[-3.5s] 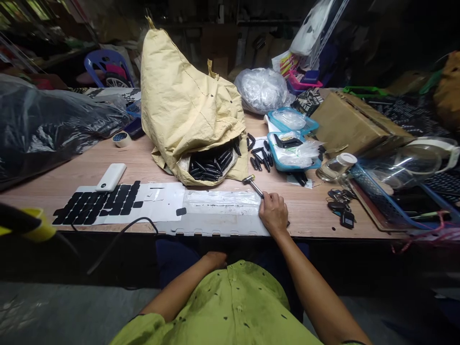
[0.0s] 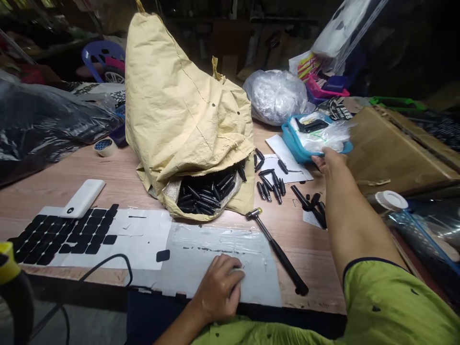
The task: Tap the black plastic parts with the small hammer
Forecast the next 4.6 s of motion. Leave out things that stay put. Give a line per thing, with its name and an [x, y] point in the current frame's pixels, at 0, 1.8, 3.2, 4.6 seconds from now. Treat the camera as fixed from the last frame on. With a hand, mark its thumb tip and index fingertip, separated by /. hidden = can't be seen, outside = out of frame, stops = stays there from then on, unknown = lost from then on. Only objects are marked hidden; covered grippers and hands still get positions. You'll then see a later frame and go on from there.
small hammer with black handle: [277, 250] [263, 281] [253, 272] [278, 240]
left hand: [234, 281]/[245, 278] [229, 240]/[229, 231] [228, 239]/[229, 235] [226, 301]/[231, 291]
right hand: [320, 147]/[325, 143] [253, 282]/[246, 265] [247, 269]/[243, 244] [270, 232]/[266, 221]

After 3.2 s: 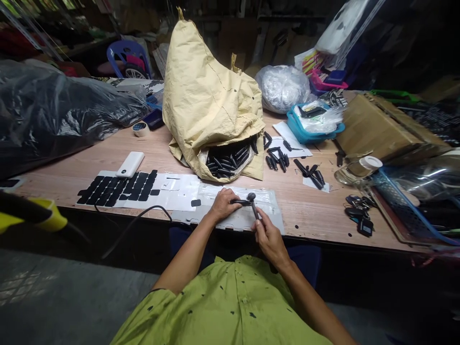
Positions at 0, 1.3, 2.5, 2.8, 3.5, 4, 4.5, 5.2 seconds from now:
small hammer with black handle: [261, 224] [281, 206] [280, 206] [280, 206] [265, 221] [257, 222] [271, 218] [288, 208]
black plastic part: hidden hidden [224, 175] [241, 205] [242, 203] [243, 202] [243, 203] [265, 243]
left hand: [240, 205]/[241, 202] [237, 255]/[241, 249] [223, 177]/[225, 172] [240, 205]/[242, 200] [241, 207]/[240, 203] [242, 206]/[241, 205] [242, 207]/[242, 204] [259, 244]/[258, 238]
right hand: [256, 220]/[252, 206] [274, 200]/[272, 192] [273, 200]/[270, 192] [273, 200]/[270, 193] [264, 216]/[256, 205] [255, 222]/[246, 208] [269, 214]/[262, 201] [279, 200]/[276, 194]

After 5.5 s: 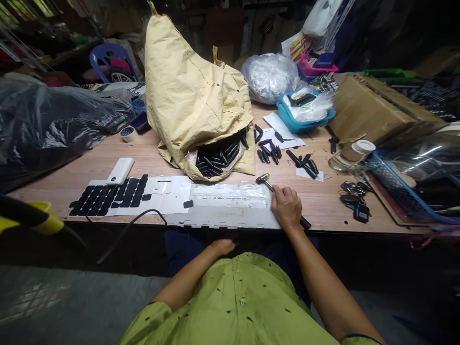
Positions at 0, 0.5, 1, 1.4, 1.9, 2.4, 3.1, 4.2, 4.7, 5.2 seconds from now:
small hammer with black handle: [284, 200] [284, 201] [282, 201] [283, 201] [272, 207] [255, 217] [261, 214] [275, 197] stops
left hand: [239, 244]/[240, 239] [248, 209]/[248, 213] [212, 160]/[209, 161] [236, 202]/[236, 199] stops
right hand: [275, 194]/[272, 187] [275, 195]/[271, 187] [275, 195]/[271, 187] [274, 195]/[271, 187] [268, 202]/[261, 191] [251, 215]/[241, 201] [258, 211]/[249, 199] [267, 190]/[263, 184] stops

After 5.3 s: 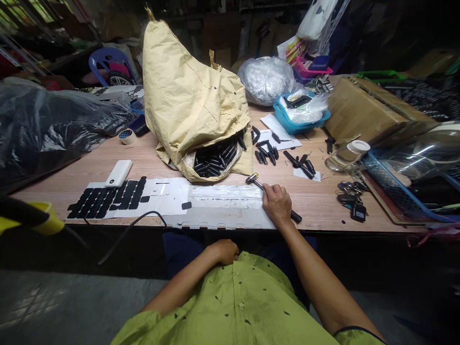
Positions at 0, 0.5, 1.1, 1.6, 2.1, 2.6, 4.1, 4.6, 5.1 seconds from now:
small hammer with black handle: [274, 198] [273, 198] [274, 197] [273, 200] [252, 213] [257, 217] [271, 195] stops
left hand: [238, 262]/[237, 265] [199, 175]/[201, 172] [233, 201]/[235, 198] [232, 201]/[232, 197] [234, 201]/[234, 198] [233, 201]/[234, 197] [239, 255]/[243, 249] [215, 167]/[218, 165] [215, 168]/[215, 166]
right hand: [266, 192]/[261, 185] [265, 192]/[260, 185] [265, 192]/[261, 186] [266, 192]/[261, 186] [247, 209]/[238, 199] [252, 212]/[243, 202] [262, 189]/[257, 184] stops

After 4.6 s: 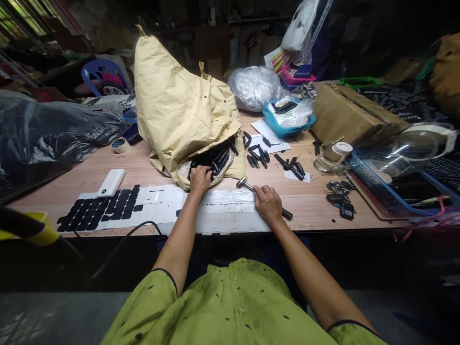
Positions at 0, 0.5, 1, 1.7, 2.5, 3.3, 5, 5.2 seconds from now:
small hammer with black handle: [264, 198] [264, 199] [264, 198] [264, 198] [266, 199] [246, 215] [266, 200] [267, 200]
left hand: [209, 173]/[212, 171] [209, 174]/[209, 172] [210, 174]/[210, 173] [209, 174]/[210, 174] [224, 202]/[223, 198] [227, 203]/[225, 200] unknown
right hand: [256, 192]/[252, 188] [255, 193]/[251, 188] [255, 193]/[251, 188] [255, 193]/[252, 188] [259, 193]/[254, 189] [240, 209]/[231, 200] [258, 193]/[254, 187] [258, 193]/[254, 188]

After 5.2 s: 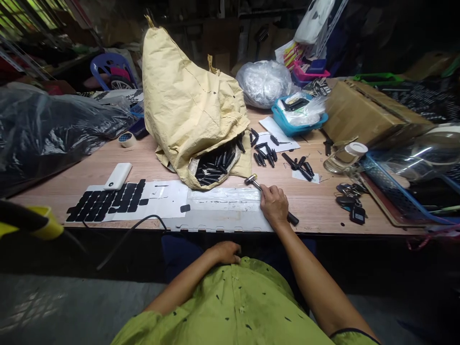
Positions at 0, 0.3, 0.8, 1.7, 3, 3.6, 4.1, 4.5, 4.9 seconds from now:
black plastic part: hidden hidden hidden [230, 195] [229, 196] [253, 258] hidden hidden hidden

